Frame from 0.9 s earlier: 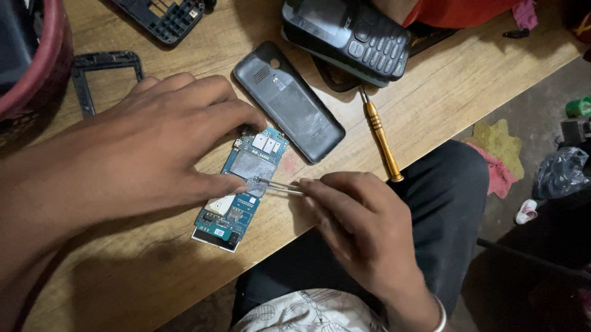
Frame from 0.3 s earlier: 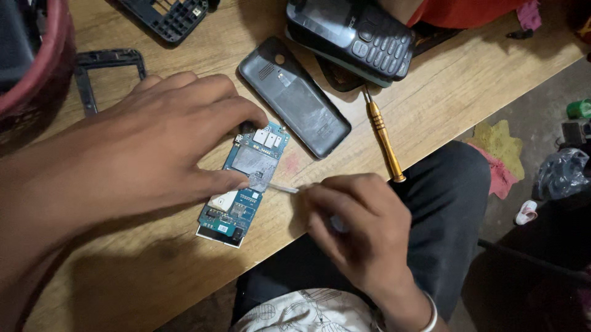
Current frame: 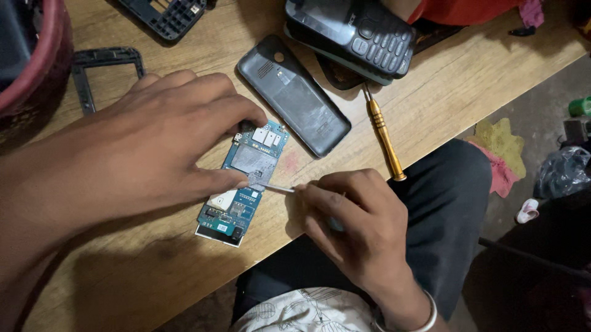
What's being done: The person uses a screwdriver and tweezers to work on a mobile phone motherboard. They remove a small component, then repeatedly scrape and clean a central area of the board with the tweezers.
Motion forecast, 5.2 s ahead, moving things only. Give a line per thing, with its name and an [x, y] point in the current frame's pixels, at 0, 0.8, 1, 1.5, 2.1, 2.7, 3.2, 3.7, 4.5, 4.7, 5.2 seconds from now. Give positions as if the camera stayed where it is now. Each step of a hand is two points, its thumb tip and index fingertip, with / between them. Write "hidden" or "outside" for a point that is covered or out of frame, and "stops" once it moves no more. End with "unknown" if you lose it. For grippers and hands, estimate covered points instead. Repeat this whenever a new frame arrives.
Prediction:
metal tweezers: [293, 190] [299, 181] [295, 182] [295, 187] [295, 179] [296, 192] [292, 201] [293, 187] [296, 177] [292, 178] [293, 174]
right hand: [305, 208]/[309, 185] [306, 206]/[310, 182] [305, 207]/[307, 181] [305, 207]/[307, 183] [303, 207]/[307, 178] [307, 212]/[312, 188] [301, 219]/[303, 195] [303, 204]/[307, 181] [304, 202]/[309, 177] stops

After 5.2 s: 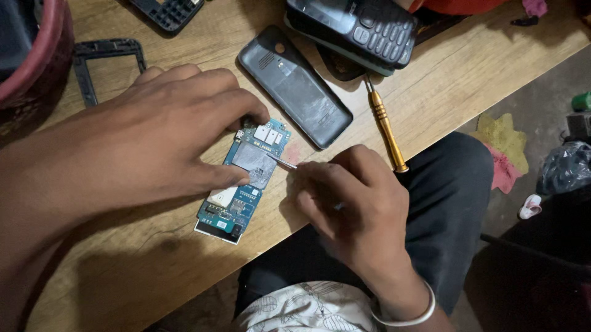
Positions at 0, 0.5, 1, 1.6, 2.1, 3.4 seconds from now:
blue phone motherboard: [243, 180] [246, 180] [246, 183] [245, 184] [247, 173] [241, 150]
metal tweezers: [295, 168] [356, 179] [345, 219] [322, 226] [320, 218] [340, 170]
left hand: [246, 180]/[250, 109] [238, 184]/[246, 117] [240, 180]/[256, 114] [245, 183]/[251, 109] [255, 203]/[221, 146] [159, 38]/[269, 108]
right hand: [302, 194]/[308, 168] [374, 192]/[349, 176] [321, 209]/[313, 194] [297, 207]/[299, 192] [299, 202]/[310, 193] [408, 273]/[347, 179]

